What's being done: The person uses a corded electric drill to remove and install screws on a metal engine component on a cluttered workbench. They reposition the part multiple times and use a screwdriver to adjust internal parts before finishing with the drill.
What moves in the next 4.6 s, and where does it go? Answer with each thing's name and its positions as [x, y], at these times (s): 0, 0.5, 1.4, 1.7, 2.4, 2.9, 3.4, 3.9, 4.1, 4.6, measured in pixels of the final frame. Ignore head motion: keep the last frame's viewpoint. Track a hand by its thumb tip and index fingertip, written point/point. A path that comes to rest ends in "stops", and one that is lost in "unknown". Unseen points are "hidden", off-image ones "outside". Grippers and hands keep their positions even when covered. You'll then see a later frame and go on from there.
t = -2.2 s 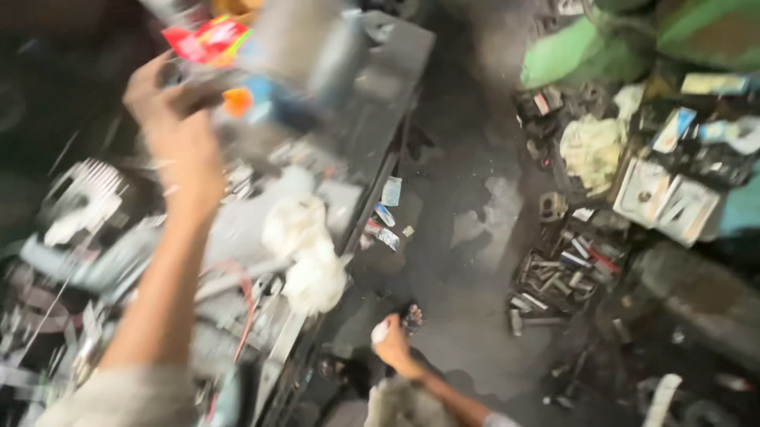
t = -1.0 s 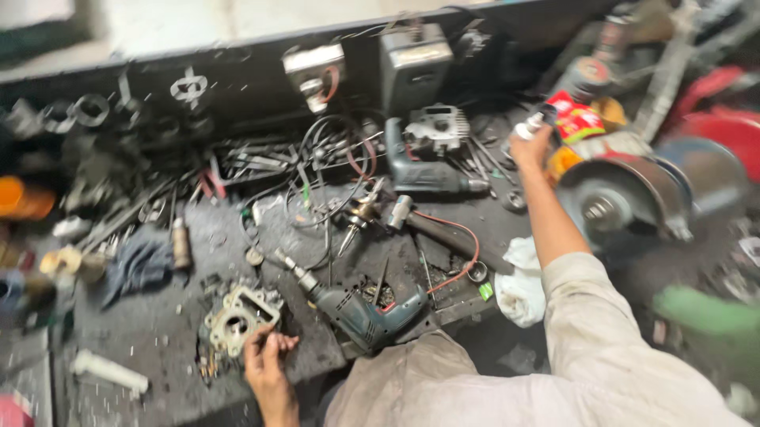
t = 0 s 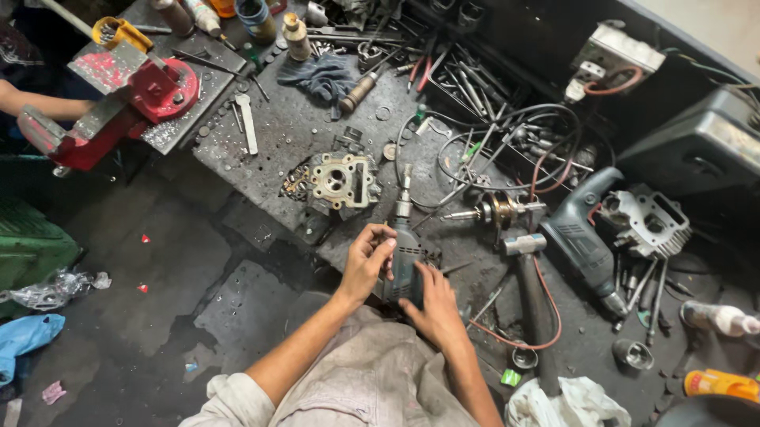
dark grey corded drill with grinding bit: [404, 263] [400, 266] [403, 270] [401, 268] [402, 267] [423, 278] [416, 262] [412, 245] [415, 225] [366, 120]
grimy metal cylinder head: [341, 181] [341, 181] [351, 201] [350, 199] [347, 219] [343, 174] [342, 149] [336, 142] stops
left hand: [393, 242]/[395, 236] [343, 167]/[345, 165] [367, 151]/[369, 163] [362, 146]/[367, 153] [367, 198]/[372, 176] [337, 141]/[342, 135] [348, 109]/[345, 103] [330, 115]/[329, 109] stops
right hand: [402, 303]/[420, 261] [386, 316]/[423, 272] [392, 317]/[431, 285] [392, 316]/[426, 283] [389, 313]/[428, 272] [413, 346]/[438, 296] [421, 334]/[426, 302] [415, 302]/[433, 279] [427, 282]/[442, 258] [384, 170]/[404, 118]

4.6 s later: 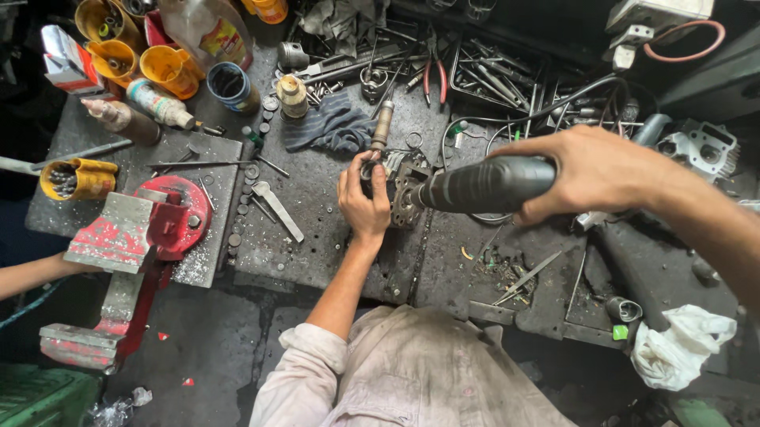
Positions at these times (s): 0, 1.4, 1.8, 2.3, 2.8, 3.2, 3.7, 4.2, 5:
dark grey corded drill with grinding bit: [487, 186] [467, 216] [502, 262] [506, 277] [534, 279] [523, 263] [530, 231] [503, 276] [509, 287]
grimy metal cylinder head: [401, 193] [404, 193] [406, 190] [404, 188] [402, 187] [410, 188] [409, 186] [409, 185] [421, 189]
left hand: [379, 165]/[369, 152] [383, 163]/[373, 153] [383, 164]/[372, 153] [379, 165]/[370, 152] [373, 162]/[363, 155] [394, 170]/[372, 160] [394, 164]/[380, 154] [394, 163]/[382, 154] [400, 162]/[393, 150]
right hand: [514, 226]/[491, 153] [521, 251]/[469, 181] [538, 315]/[509, 229] [527, 329]/[518, 285] [565, 332]/[540, 307] [557, 325]/[542, 298] [576, 278]/[539, 206] [528, 339]/[524, 262] [522, 345]/[533, 284]

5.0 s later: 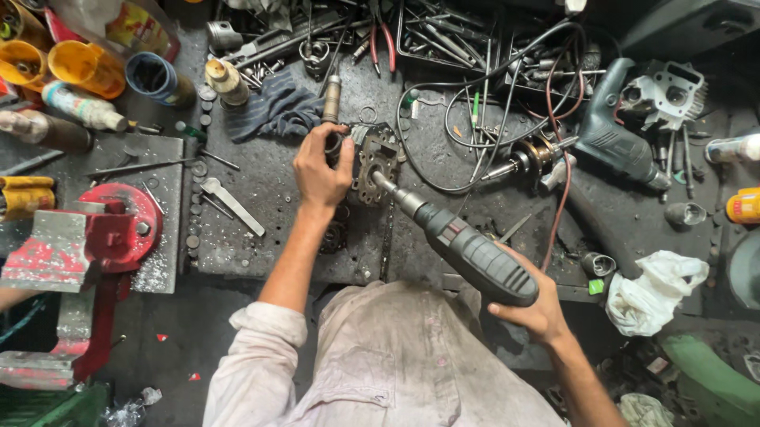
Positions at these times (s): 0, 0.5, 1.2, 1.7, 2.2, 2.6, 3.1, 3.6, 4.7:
dark grey corded drill with grinding bit: [475, 254] [481, 181] [445, 246] [493, 159] [405, 113] [433, 221] [458, 265] [489, 249] [458, 262]
right hand: [490, 311]/[498, 248] [514, 227]/[480, 158] [489, 296]/[455, 214] [554, 196]/[504, 144] [444, 123]/[443, 96] [493, 250]/[437, 179] [477, 320]/[481, 245] [503, 307]/[514, 247] [481, 321]/[467, 229]

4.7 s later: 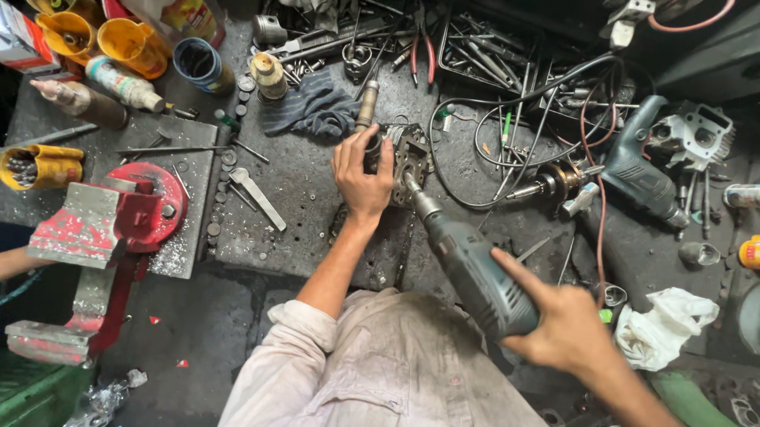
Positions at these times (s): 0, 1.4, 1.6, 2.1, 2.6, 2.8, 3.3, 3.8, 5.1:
dark grey corded drill with grinding bit: [479, 276] [523, 175] [485, 138] [491, 220] [523, 134] [483, 120] [496, 236] [465, 272] [518, 293]
grimy metal cylinder head: [404, 166] [405, 163] [404, 161] [409, 161] [408, 162] [407, 162] [405, 162] [405, 159] [411, 203]
left hand: [388, 142]/[373, 126] [389, 138]/[375, 121] [388, 131]/[378, 115] [387, 131]/[378, 117] [388, 131]/[379, 115] [388, 129]/[380, 114] [387, 131]/[380, 116] [388, 127]/[374, 114] [379, 191]/[373, 163]
right hand: [496, 338]/[491, 245] [575, 215]/[545, 186] [542, 171]/[497, 118] [548, 277]/[517, 197] [584, 162]/[550, 144] [539, 141]/[490, 105] [541, 289]/[512, 207] [470, 328]/[491, 259] [541, 354]/[539, 285]

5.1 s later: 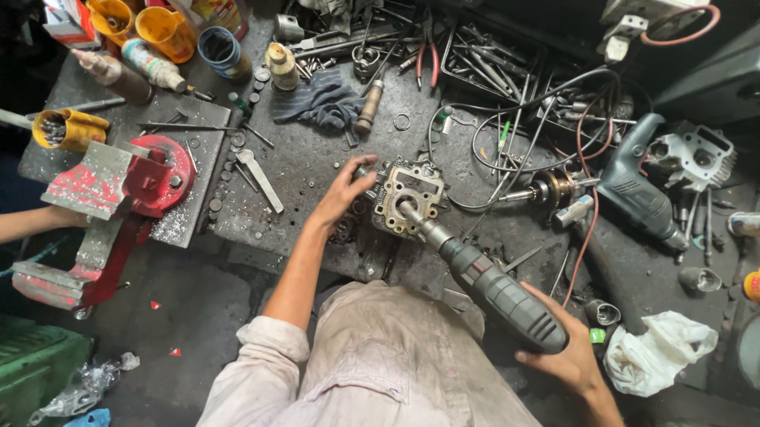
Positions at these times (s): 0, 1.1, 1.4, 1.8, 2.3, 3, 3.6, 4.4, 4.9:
dark grey corded drill with grinding bit: [503, 295] [418, 131] [378, 179] [421, 290] [489, 280] [448, 340] [516, 364] [556, 281] [483, 286]
grimy metal cylinder head: [406, 199] [408, 206] [408, 209] [410, 195] [405, 203] [403, 208] [403, 209] [410, 204] [400, 182]
left hand: [375, 183]/[373, 158] [385, 230]/[357, 153] [385, 230]/[352, 151] [395, 238]/[351, 172] [405, 252]/[344, 198] [408, 255]/[351, 217] [391, 249]/[361, 190] [404, 249]/[369, 188] [407, 226]/[354, 182]
right hand: [522, 358]/[526, 289] [461, 142]/[471, 121] [429, 209]/[435, 174] [462, 356]/[428, 247] [506, 345]/[501, 247] [450, 408]/[475, 309] outside/[517, 397] [583, 368]/[563, 279] [495, 350]/[510, 279]

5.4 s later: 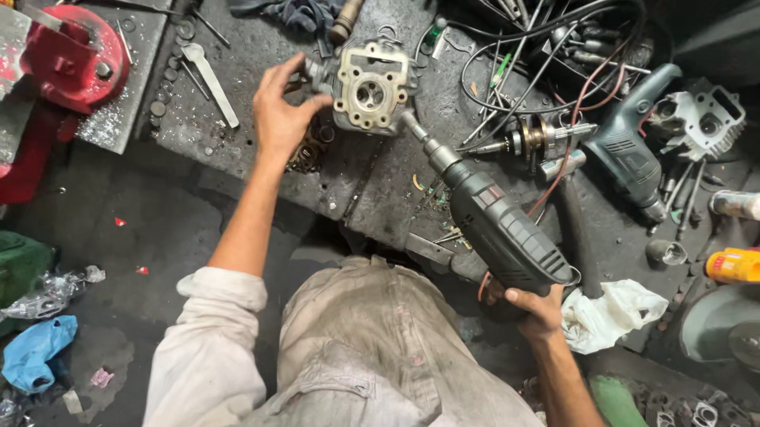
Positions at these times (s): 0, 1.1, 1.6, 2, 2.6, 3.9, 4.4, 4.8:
dark grey corded drill with grinding bit: [499, 228] [478, 37] [266, 115] [391, 203] [507, 258] [530, 239] [502, 228] [498, 223]
grimy metal cylinder head: [369, 89] [364, 101] [329, 66] [362, 96] [397, 122] [378, 103] [369, 100] [370, 99]
left hand: [329, 100]/[304, 54] [280, 64]/[328, 41] [258, 39]/[309, 18] [295, 28]/[311, 17] [389, 94]/[369, 68] [329, 41]/[340, 36] [325, 22]/[319, 11] [338, 85]/[339, 86]
right hand: [511, 296]/[499, 267] [482, 56]/[494, 70] [323, 142]/[370, 76] [423, 272]/[427, 180] [510, 321]/[512, 281] [545, 315]/[539, 272] [510, 298]/[511, 254] [500, 295]/[494, 265]

